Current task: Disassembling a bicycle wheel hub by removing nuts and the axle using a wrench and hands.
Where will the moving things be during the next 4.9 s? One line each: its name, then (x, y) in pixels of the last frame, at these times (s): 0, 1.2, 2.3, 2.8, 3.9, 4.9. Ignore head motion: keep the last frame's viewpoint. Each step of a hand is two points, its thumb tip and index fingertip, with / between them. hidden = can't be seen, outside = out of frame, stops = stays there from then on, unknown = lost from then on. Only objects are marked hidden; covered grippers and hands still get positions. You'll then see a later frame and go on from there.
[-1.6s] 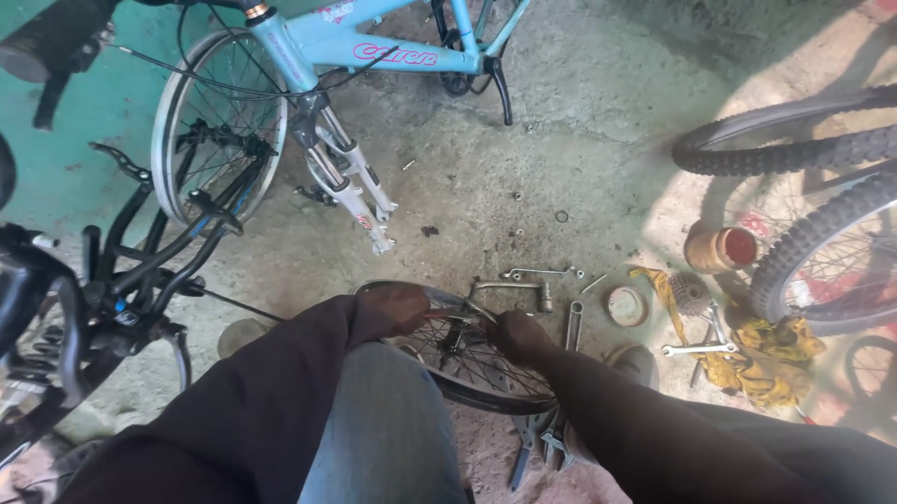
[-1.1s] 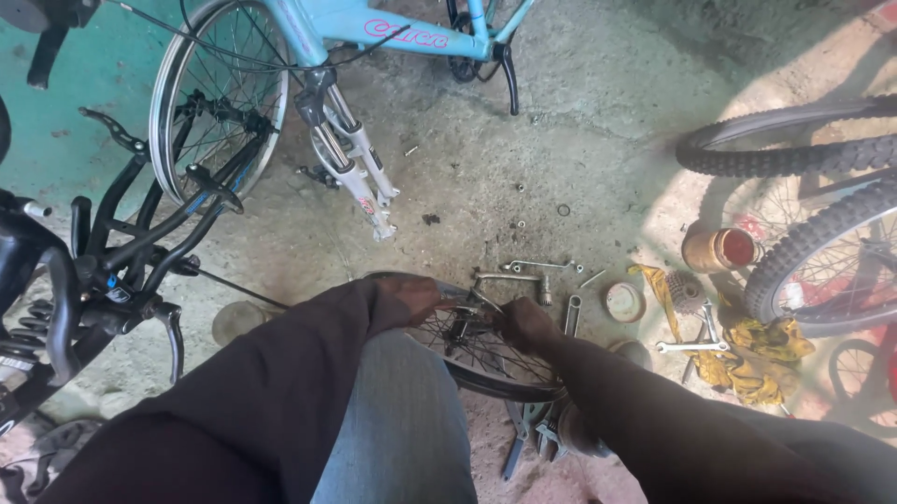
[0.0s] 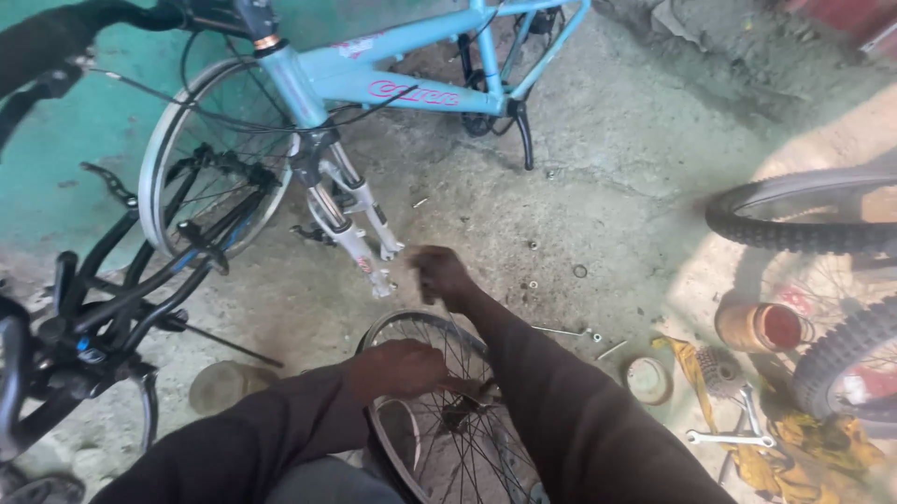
black and silver spoked bicycle wheel: (460, 414) (595, 348) (624, 279) (562, 221) (589, 248) (569, 250)
flat rusty cone wrench: (462, 386) (588, 431) hidden hidden (635, 502) (635, 502)
small axle nut: hidden hidden hidden (672, 243) (712, 300) (694, 286)
left hand: (447, 390)/(430, 384) (544, 341)/(510, 335) (550, 143)/(595, 161) (548, 188)/(563, 199) (533, 206)/(567, 207) (528, 187)/(544, 193)
right hand: (427, 268)/(428, 268) (629, 331)/(626, 339) (808, 302)/(727, 366) (754, 280)/(715, 299) (752, 271)/(719, 273) (690, 314)/(695, 293)

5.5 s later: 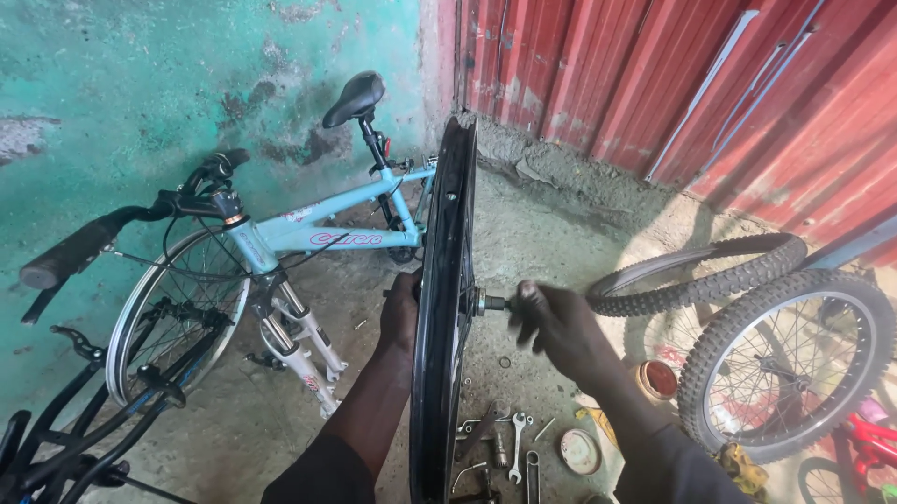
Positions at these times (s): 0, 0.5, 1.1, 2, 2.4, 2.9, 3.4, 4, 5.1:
black and silver spoked bicycle wheel: (446, 301) (439, 298) (465, 306) (483, 362) (472, 329) (471, 348) (461, 355) (475, 361) (461, 362)
small axle nut: (500, 302) (498, 296) (503, 332) (508, 363) hidden hidden hidden hidden (494, 358)
left hand: (419, 271)/(432, 281) (417, 268)/(432, 270) (410, 282)/(438, 282) (448, 364)/(448, 361) (441, 333)/(445, 330) (439, 339)/(441, 349) (442, 342)/(442, 361) (449, 351)/(450, 342) (451, 364)/(442, 358)
right hand: (522, 284)/(510, 303) (500, 301)/(500, 321) (509, 327)/(513, 315) (511, 357)/(506, 369) (503, 321)/(494, 330) (497, 345)/(495, 346) (497, 354)/(499, 353) (500, 359)/(501, 369) (490, 377)/(500, 343)

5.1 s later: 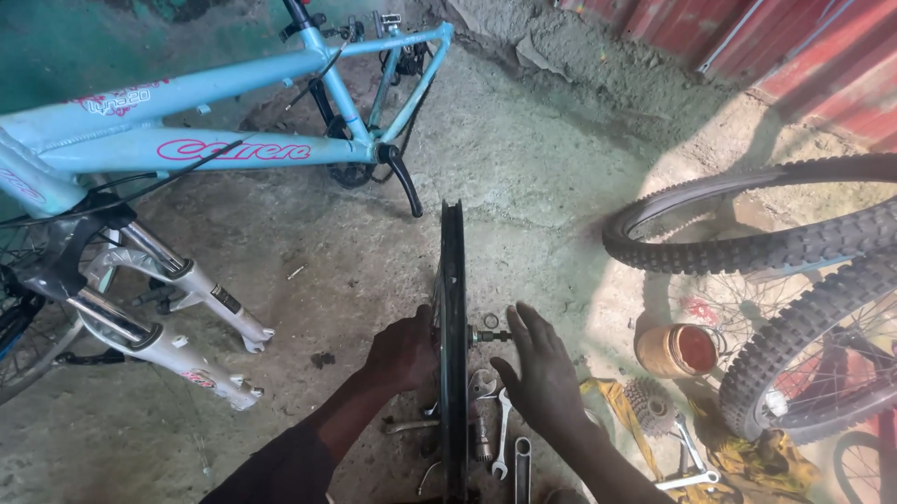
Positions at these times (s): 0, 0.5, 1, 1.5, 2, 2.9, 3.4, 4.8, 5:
small axle nut: (503, 336) (505, 332) (513, 338) (505, 351) (501, 354) (507, 353) (505, 348) (513, 363) (514, 363)
left hand: (438, 338)/(424, 327) (439, 339)/(432, 321) (452, 340)/(444, 324) (445, 340)/(448, 318) (449, 337)/(444, 331) (441, 325)/(440, 331) (445, 326)/(446, 318) stops
right hand: (496, 362)/(512, 313) (498, 367)/(510, 313) (525, 336)/(507, 364) (511, 349)/(510, 372) (502, 362)/(503, 369) (521, 360)/(524, 348) (511, 357)/(510, 375) (522, 351)/(522, 338) (512, 350)/(505, 382)

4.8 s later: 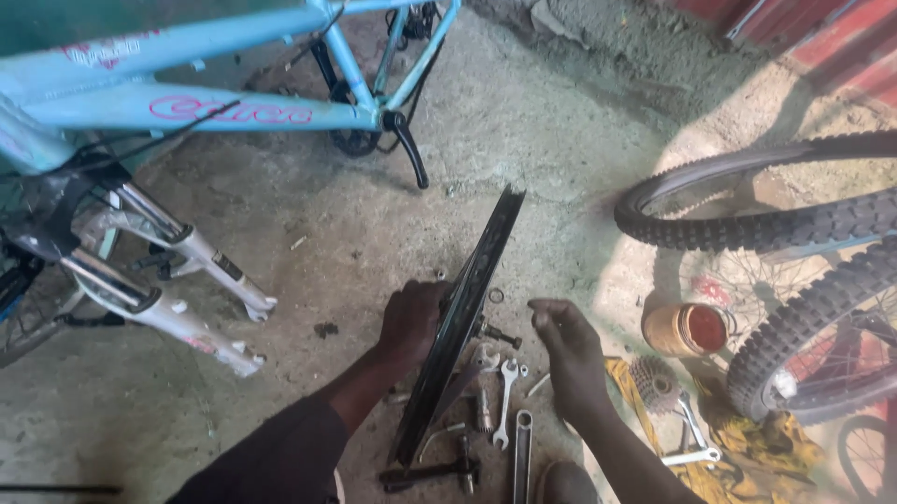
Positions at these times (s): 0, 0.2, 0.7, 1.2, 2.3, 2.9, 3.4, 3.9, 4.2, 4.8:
black and silver spoked bicycle wheel: (461, 323) (464, 323) (461, 326) (459, 325) (460, 326) (427, 310) (455, 314) (415, 320) (436, 315) (498, 334)
flat rusty cone wrench: (464, 379) (464, 379) (464, 379) (464, 379) (464, 379) (464, 379) (473, 387) (545, 343) (578, 315) (570, 331)
small axle nut: (517, 343) (518, 343) (517, 344) (515, 341) (519, 342) (530, 370) stops
left hand: (450, 317)/(454, 295) (455, 309)/(452, 292) (446, 309)/(451, 290) (442, 294)/(447, 303) (448, 307)/(450, 295) (444, 305)/(446, 296) (446, 305)/(442, 297) (445, 315)/(436, 301) (454, 330)/(442, 307) (442, 332)/(441, 332)
right hand: (528, 331)/(528, 318) (517, 329)/(508, 362) (519, 336)/(512, 357) (520, 341)/(511, 357) (496, 343)/(502, 329) (552, 345)/(553, 335) (469, 394)/(462, 382) (556, 348)/(545, 331) (564, 316)/(575, 304) (516, 330)/(536, 296)

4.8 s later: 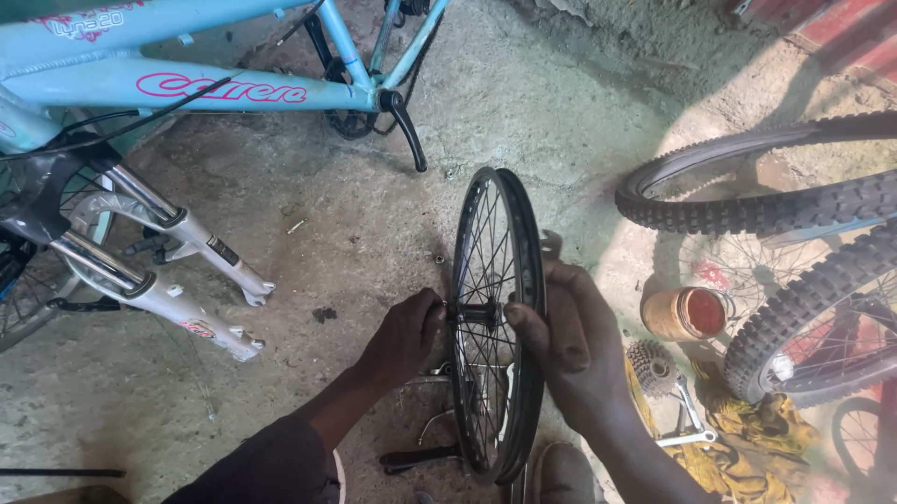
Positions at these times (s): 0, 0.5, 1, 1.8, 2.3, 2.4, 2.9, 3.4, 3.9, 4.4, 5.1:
black and silver spoked bicycle wheel: (493, 316) (500, 309) (464, 284) (462, 284) (460, 292) (459, 294) (447, 347) (450, 337) (445, 328) (433, 334) (430, 339)
flat rusty cone wrench: (563, 308) (563, 304) (559, 273) (523, 333) (512, 329) (512, 330) (501, 337) (560, 310) (555, 300) stops
left hand: (438, 315)/(437, 315) (445, 309)/(442, 318) (432, 313)/(431, 290) (437, 313)/(427, 295) (431, 317)/(422, 315) (434, 319)/(424, 322) (440, 310)/(431, 319) (412, 310)/(405, 318) (447, 317)/(439, 328) (439, 314)/(437, 335) (437, 320)/(442, 342)
right hand: (511, 312)/(532, 278) (513, 312)/(528, 287) (624, 358)/(558, 241) (505, 306)/(490, 294) (496, 310)/(492, 286) (495, 313)/(491, 284) (496, 324)/(483, 308) (547, 285)/(539, 302) (496, 330)/(492, 325) (483, 340)/(479, 341) (488, 332)/(483, 323)

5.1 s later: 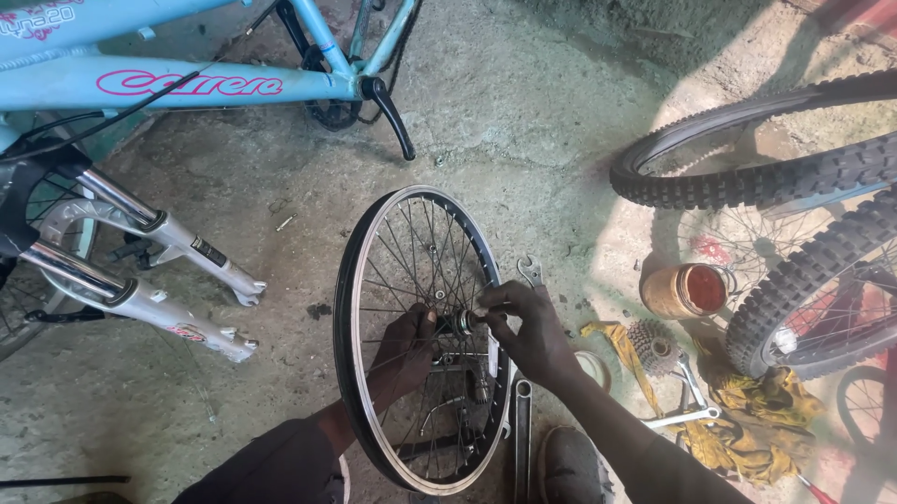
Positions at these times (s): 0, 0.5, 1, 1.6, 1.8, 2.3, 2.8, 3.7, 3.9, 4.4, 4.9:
black and silver spoked bicycle wheel: (426, 332) (420, 337) (425, 334) (437, 334) (444, 338) (436, 332) (426, 323) (435, 325) (437, 328) (434, 328) (425, 328)
left hand: (433, 311)/(440, 334) (423, 309)/(433, 328) (438, 308)/(448, 319) (446, 305)/(466, 319) (439, 301)/(466, 333) (451, 302)/(462, 328) (437, 300)/(457, 315) (450, 303)/(458, 315) (446, 314)/(464, 310) (446, 315)/(465, 309) (441, 308)/(458, 312)
right hand: (483, 323)/(478, 314) (471, 321)/(474, 314) (470, 341)/(478, 304) (473, 337)/(477, 309) (475, 330)/(481, 306) (469, 336)/(483, 311) (483, 343)/(467, 337) (490, 334)/(491, 321) (495, 334)/(493, 319) (491, 336)/(473, 330) (478, 331)/(478, 320)

